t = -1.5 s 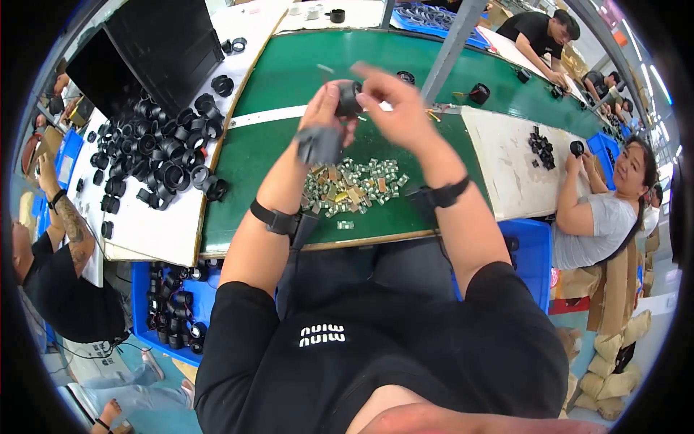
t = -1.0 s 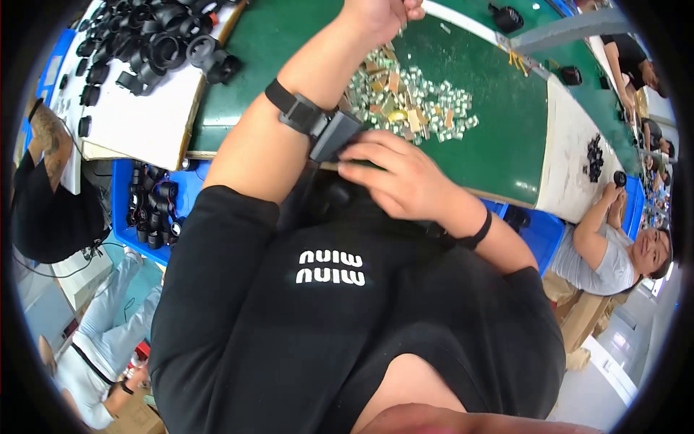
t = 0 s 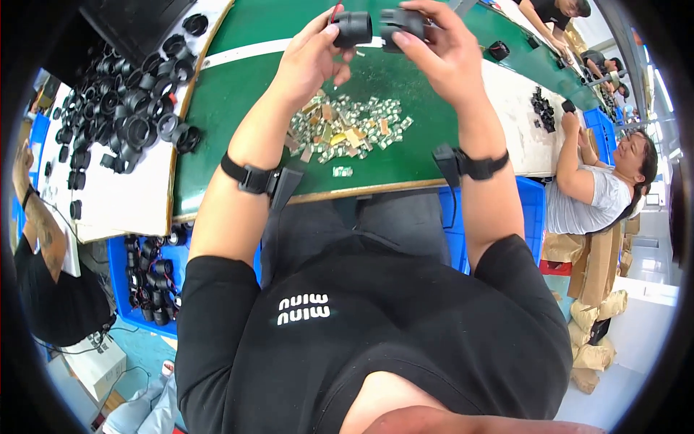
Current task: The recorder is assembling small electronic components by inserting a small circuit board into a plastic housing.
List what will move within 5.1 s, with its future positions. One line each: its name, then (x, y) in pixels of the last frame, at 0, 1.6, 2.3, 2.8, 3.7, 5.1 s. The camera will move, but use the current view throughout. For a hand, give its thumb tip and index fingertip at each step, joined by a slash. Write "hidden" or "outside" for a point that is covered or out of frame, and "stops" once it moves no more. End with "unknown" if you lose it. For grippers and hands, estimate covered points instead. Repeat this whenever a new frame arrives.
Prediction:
black cylindrical housing with wires: (351, 29) (304, 71) (332, 99) (332, 85) (375, 20) (405, 17)
black plastic housing cap: (403, 29) (318, 76) (342, 104) (345, 97) (384, 21) (414, 18)
small circuit board: hidden (363, 42) (365, 50) (360, 52) (361, 6) (361, 6)
left hand: (328, 27)/(345, 13) (300, 22)/(309, 24) (349, 56)/(353, 65) (349, 59)/(347, 60) (303, 272)/(300, 270) (299, 10)/(347, 41)
right hand: (393, 39)/(397, 8) (363, 50)/(360, 42) (368, 50)/(365, 54) (360, 53)/(360, 61) (375, 33)/outside (561, 151)/(557, 136)

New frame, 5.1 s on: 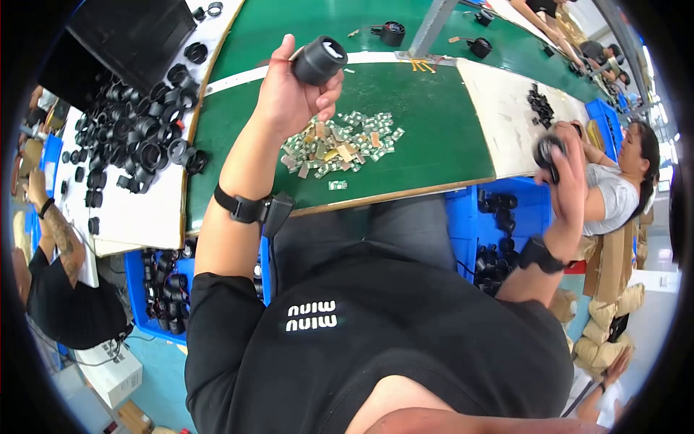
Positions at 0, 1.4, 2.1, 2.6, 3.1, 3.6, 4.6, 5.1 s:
black cylindrical housing with wires: (319, 61) (334, 72) (298, 80) (306, 99) (323, 100) (311, 89) (304, 97) (340, 15)
black plastic housing cap: (549, 155) (346, 73) (303, 94) (316, 101) hidden hidden (309, 103) (349, 13)
small circuit board: hidden hidden (353, 118) (367, 66) (347, 55) (339, 69) (326, 66) (312, 14)
left hand: (289, 37)/(335, 62) (339, 79)/(336, 52) (287, 51)/(294, 43) (307, 54)/(312, 50) (329, 69)/(330, 70) (331, 77)/(328, 76) (302, 70)/(304, 73) (265, 54)/(265, 47)
right hand: (556, 150)/(552, 135) (348, 49)/(346, 67) (355, 124)/(361, 108) (356, 79)/(362, 75) (349, 54)/(345, 53) (348, 70)/(352, 74) (323, 78)/(331, 77) (338, 25)/(354, 12)

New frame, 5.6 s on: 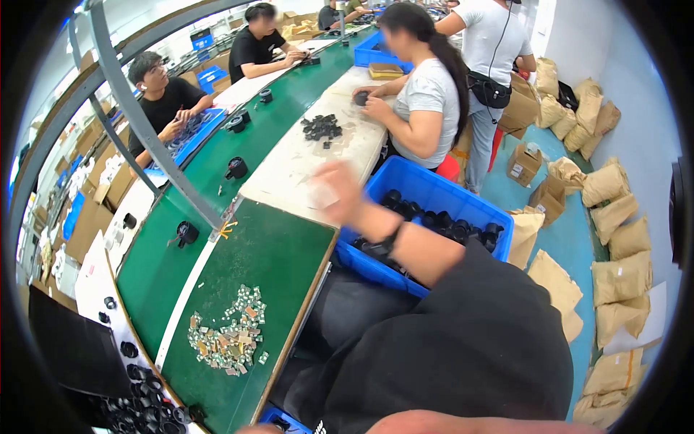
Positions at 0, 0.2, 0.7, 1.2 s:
left hand: outside/(258, 419) (269, 432)/(279, 409) (278, 430)/(278, 426) (203, 410)/(184, 381)
right hand: (316, 196)/(314, 182) (435, 222)/(445, 209) (414, 233)/(419, 216) (265, 240)/(228, 199)

